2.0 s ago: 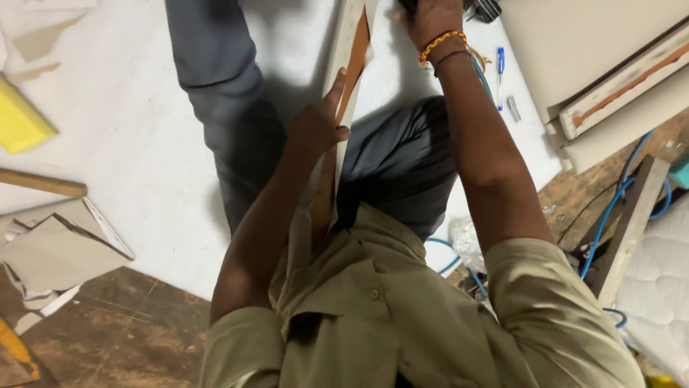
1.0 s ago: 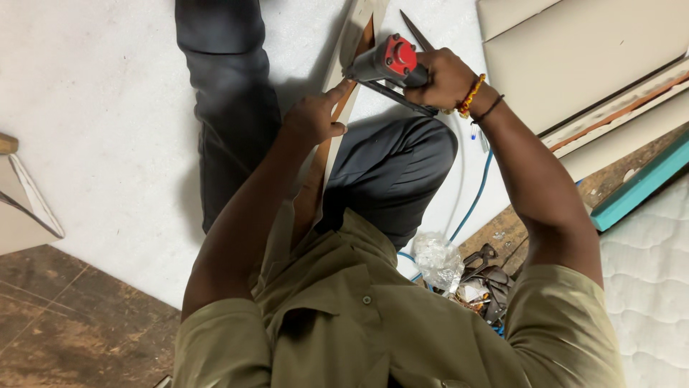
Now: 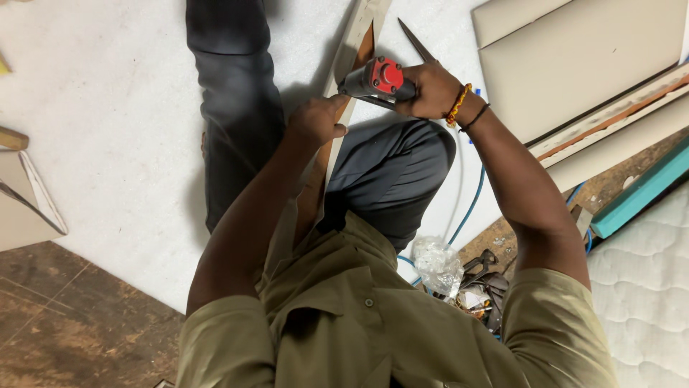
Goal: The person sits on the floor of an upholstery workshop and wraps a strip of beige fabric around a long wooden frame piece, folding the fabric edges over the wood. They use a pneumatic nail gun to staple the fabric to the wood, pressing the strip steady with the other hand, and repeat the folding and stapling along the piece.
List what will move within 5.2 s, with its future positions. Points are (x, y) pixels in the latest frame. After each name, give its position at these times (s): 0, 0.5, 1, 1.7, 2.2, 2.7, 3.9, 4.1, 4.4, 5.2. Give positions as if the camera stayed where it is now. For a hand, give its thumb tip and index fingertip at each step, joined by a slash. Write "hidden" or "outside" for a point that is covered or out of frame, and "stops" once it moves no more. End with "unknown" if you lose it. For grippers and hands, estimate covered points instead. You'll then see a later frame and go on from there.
grey and red pneumatic nail gun: (377, 82) (439, 18) (438, 9) (448, 35) (448, 35) (448, 35) (379, 86) (381, 89) (377, 92) (490, 94)
left hand: (344, 134)/(344, 93) (348, 130)/(339, 76) (334, 138)/(329, 93) (337, 137)/(325, 87) (336, 132)/(336, 81) (332, 132)/(348, 100) (339, 124)/(349, 99) (339, 124)/(348, 100) (339, 124)/(349, 104) (341, 112)/(328, 81)
right hand: (401, 107)/(394, 85) (442, 51)/(451, 20) (419, 45)/(421, 29) (348, 92)/(348, 110) (348, 101)/(343, 119) (381, 85)/(381, 87) (408, 113)/(394, 87) (407, 113)/(396, 89) (403, 117)/(395, 93) (486, 129)/(507, 107)

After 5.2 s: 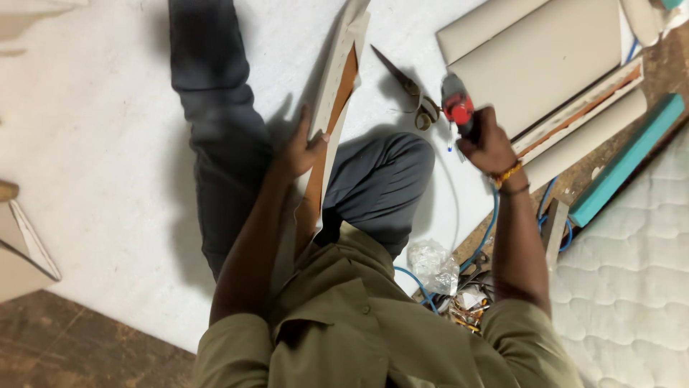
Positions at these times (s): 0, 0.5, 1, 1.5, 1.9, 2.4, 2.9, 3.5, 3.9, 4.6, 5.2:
wooden frame piece wrapped in beige fabric: (328, 124) (330, 128) (349, 118) (369, 128) (365, 127) (344, 126) (328, 152) (313, 143) (307, 127) (288, 132) (285, 150)
grey and red pneumatic nail gun: (459, 108) (450, 191) (444, 183) (441, 195) stops
left hand: (325, 135)/(309, 107) (340, 143)/(326, 94) (352, 142)/(334, 82) (357, 172)/(347, 121) (356, 174)/(340, 124) (346, 169)/(327, 123) (321, 190)/(309, 154) (308, 182)/(307, 144) (311, 159)/(312, 126) (272, 146)/(296, 131) (267, 160)/(289, 151)
right hand: (460, 139)/(475, 118) (436, 209)/(446, 196) (429, 189)/(439, 175) (408, 97)/(383, 76) (408, 69)/(410, 36) (356, 167)/(334, 141) (338, 167)/(341, 148) (318, 163)/(322, 146) (315, 139)/(315, 120) (300, 137)/(302, 117) (296, 148)/(297, 127)

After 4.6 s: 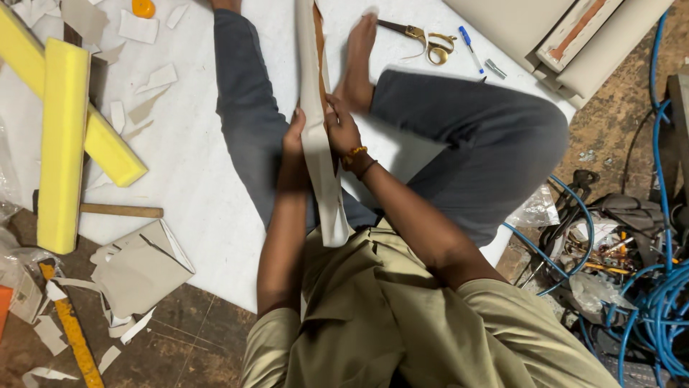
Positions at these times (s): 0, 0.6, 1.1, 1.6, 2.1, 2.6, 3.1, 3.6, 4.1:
wooden frame piece wrapped in beige fabric: (313, 102) (317, 121) (326, 125) (342, 145) (335, 144) (327, 139) (319, 141) (319, 143) (328, 141)
left hand: (297, 107)/(316, 95) (298, 123)/(316, 114) (305, 120)/(320, 108) (320, 130)/(321, 113) (313, 134)/(321, 116) (306, 136)/(309, 122) (287, 135)/(301, 117) (304, 134)/(297, 115) (320, 135)/(306, 112)
right hand: (328, 108)/(326, 94) (330, 121)/(326, 105) (341, 120)/(332, 110) (347, 134)/(341, 118) (343, 128)/(337, 117) (339, 123)/(336, 133) (327, 120)/(325, 121) (322, 122)/(322, 114) (331, 107)/(324, 102)

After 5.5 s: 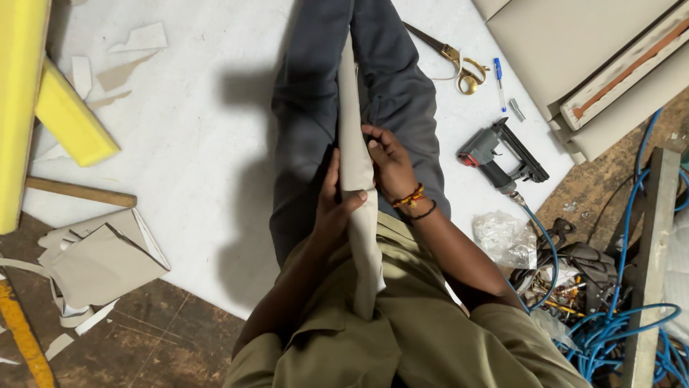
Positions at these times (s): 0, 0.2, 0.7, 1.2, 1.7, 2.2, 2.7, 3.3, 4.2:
wooden frame piece wrapped in beige fabric: (354, 162) (342, 171) (241, 23) (367, 16) (408, 14) (424, 12) (409, 12) (420, 2) (418, 0)
left hand: (362, 196)/(340, 151) (345, 208)/(325, 159) (160, 78)/(200, 60) (324, 22)/(336, 29) outside outside/(409, 0) outside outside outside
right hand: (370, 141)/(363, 127) (360, 143)/(352, 111) (313, 139)/(320, 112) (339, 130)/(358, 110) (355, 131)/(371, 115) (414, 65)/(400, 56) outside (420, 4)/outside outside

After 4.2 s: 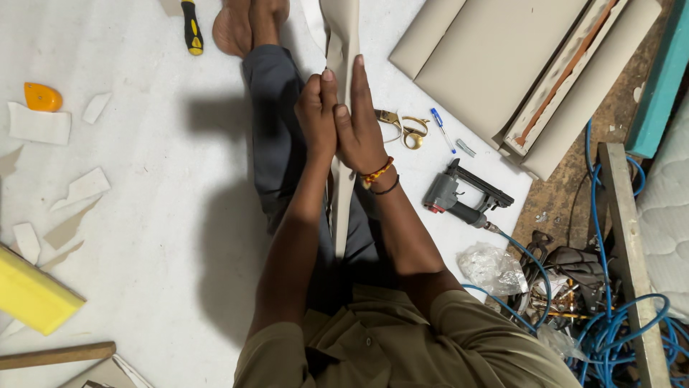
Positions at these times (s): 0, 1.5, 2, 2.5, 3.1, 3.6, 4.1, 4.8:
wooden frame piece wrapped in beige fabric: (342, 102) (340, 120) (344, 129) (347, 133) (334, 125) (327, 128) (327, 135) (326, 124)
grey and red pneumatic nail gun: (463, 194) (458, 182) (362, 67) (310, 82) (436, 199) (433, 206) stops
left hand: (328, 72)/(329, 95) (320, 62)/(321, 65) (324, 61)/(321, 57) (338, 69)/(333, 67) (315, 67)/(314, 74) (318, 100)/(308, 91) (307, 99)/(312, 105) (310, 97)/(299, 82)
right hand: (338, 108)/(360, 61) (459, 200)/(467, 190) (402, 100)/(404, 74) (369, 96)/(371, 77) (425, 218)/(429, 206) (365, 146)/(358, 133) (345, 113)/(331, 82) (333, 126)/(341, 88)

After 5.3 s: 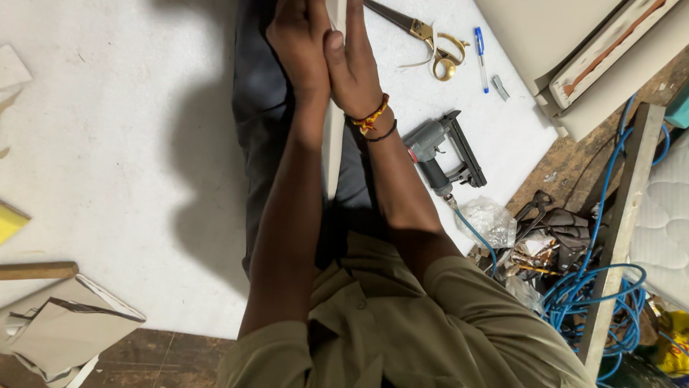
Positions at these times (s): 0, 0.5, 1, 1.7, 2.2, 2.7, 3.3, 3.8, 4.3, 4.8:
wooden frame piece wrapped in beige fabric: (335, 27) (342, 41) (342, 51) (358, 36) (363, 47) (360, 52) (337, 25) outside outside (329, 31)
grey and red pneumatic nail gun: (441, 152) (441, 152) (441, 152) (440, 146) outside (335, 14) (443, 155) (449, 166) stops
left hand: outside/(311, 15) outside/(317, 1) outside/(315, 5) outside outside outside outside outside outside outside
right hand: (333, 41)/outside outside outside (423, 160)/(438, 157) (445, 51)/(458, 3) (388, 32)/outside (426, 169)/(437, 158) (339, 129)/(353, 56) (298, 95)/(326, 44) (317, 114)/(349, 44)

